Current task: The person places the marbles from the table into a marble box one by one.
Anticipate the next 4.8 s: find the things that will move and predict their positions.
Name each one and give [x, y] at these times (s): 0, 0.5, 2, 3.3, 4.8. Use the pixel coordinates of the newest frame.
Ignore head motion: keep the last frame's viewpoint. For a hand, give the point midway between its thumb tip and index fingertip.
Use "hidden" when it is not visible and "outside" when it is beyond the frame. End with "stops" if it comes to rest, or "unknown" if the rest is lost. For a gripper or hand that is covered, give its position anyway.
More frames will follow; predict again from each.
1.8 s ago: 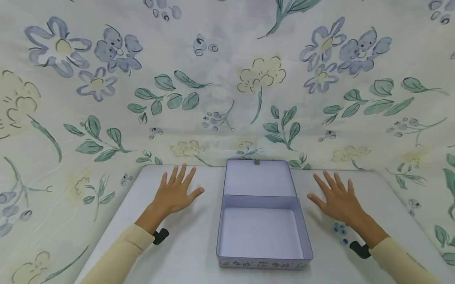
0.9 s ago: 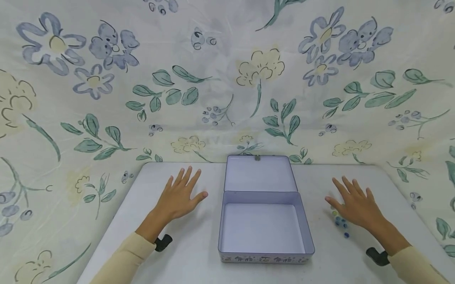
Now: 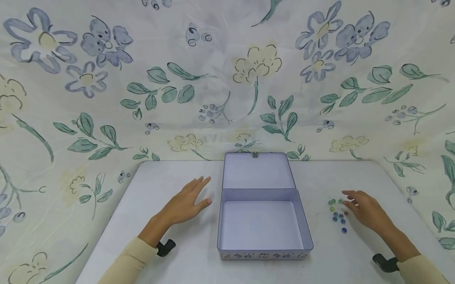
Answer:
green glass marble: [340, 201] [340, 201] [339, 200] [343, 198] [267, 183]
left hand: [200, 188] [207, 192] [215, 202] unknown
right hand: [330, 197] [330, 200] [326, 199] [328, 198] [254, 183]

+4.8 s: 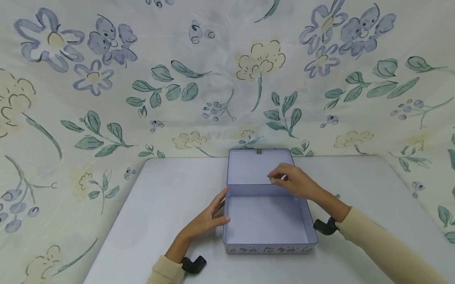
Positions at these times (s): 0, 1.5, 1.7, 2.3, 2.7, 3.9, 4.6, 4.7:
green glass marble: [272, 179] [238, 199] [239, 203] [242, 207] stops
right hand: [258, 179] [227, 200] [227, 203] [231, 208] [231, 210] [238, 191] [294, 167] [300, 167]

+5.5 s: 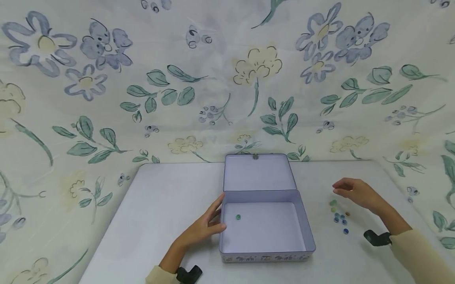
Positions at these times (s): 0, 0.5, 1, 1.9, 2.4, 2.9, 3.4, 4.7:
teal glass marble: [334, 202] [334, 202] [335, 201] [334, 200] [338, 197] [339, 196] [340, 193] [318, 185]
right hand: [319, 189] [324, 198] [322, 199] [322, 201] [325, 198] [325, 196] [326, 194] [304, 184]

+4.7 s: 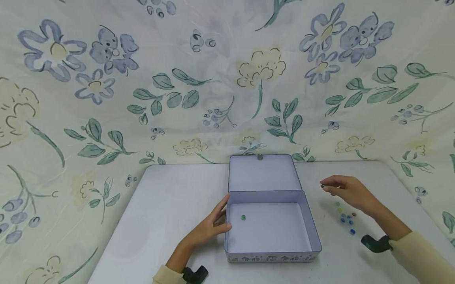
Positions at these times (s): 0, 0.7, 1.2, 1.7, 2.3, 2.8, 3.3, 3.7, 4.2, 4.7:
teal glass marble: [323, 186] [301, 180] [281, 181] [265, 187] [252, 192] [247, 196] [246, 202] [245, 205] [243, 209] [243, 213]
right hand: [309, 185] [288, 179] [269, 180] [253, 186] [240, 192] [235, 196] [234, 202] [233, 205] [231, 209] [231, 213]

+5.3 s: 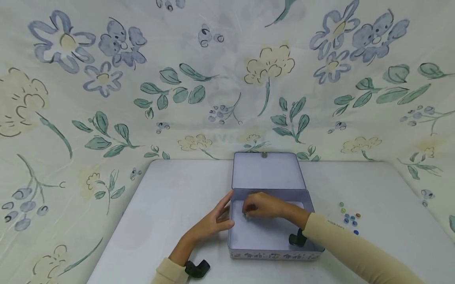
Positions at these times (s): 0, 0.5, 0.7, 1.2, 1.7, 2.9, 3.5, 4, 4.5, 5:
teal glass marble: [246, 215] [245, 218] [244, 219] [244, 219] [244, 219] [245, 220] [290, 224] stops
right hand: [234, 213] [232, 218] [232, 219] [232, 220] [232, 220] [232, 220] [232, 214] [255, 200] [281, 191] [306, 190]

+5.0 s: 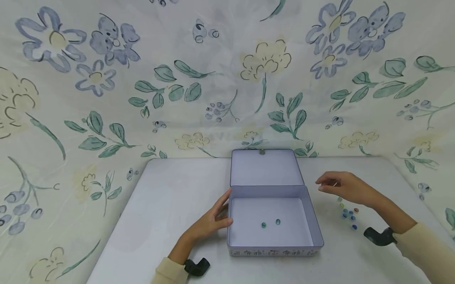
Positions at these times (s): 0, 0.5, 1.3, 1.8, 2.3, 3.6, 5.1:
green glass marble: [340, 200] [340, 200] [340, 200] [340, 200] [339, 200] [341, 196] [326, 187]
right hand: [305, 186] [321, 186] [327, 194] [325, 197] [326, 199] [327, 198] [313, 186]

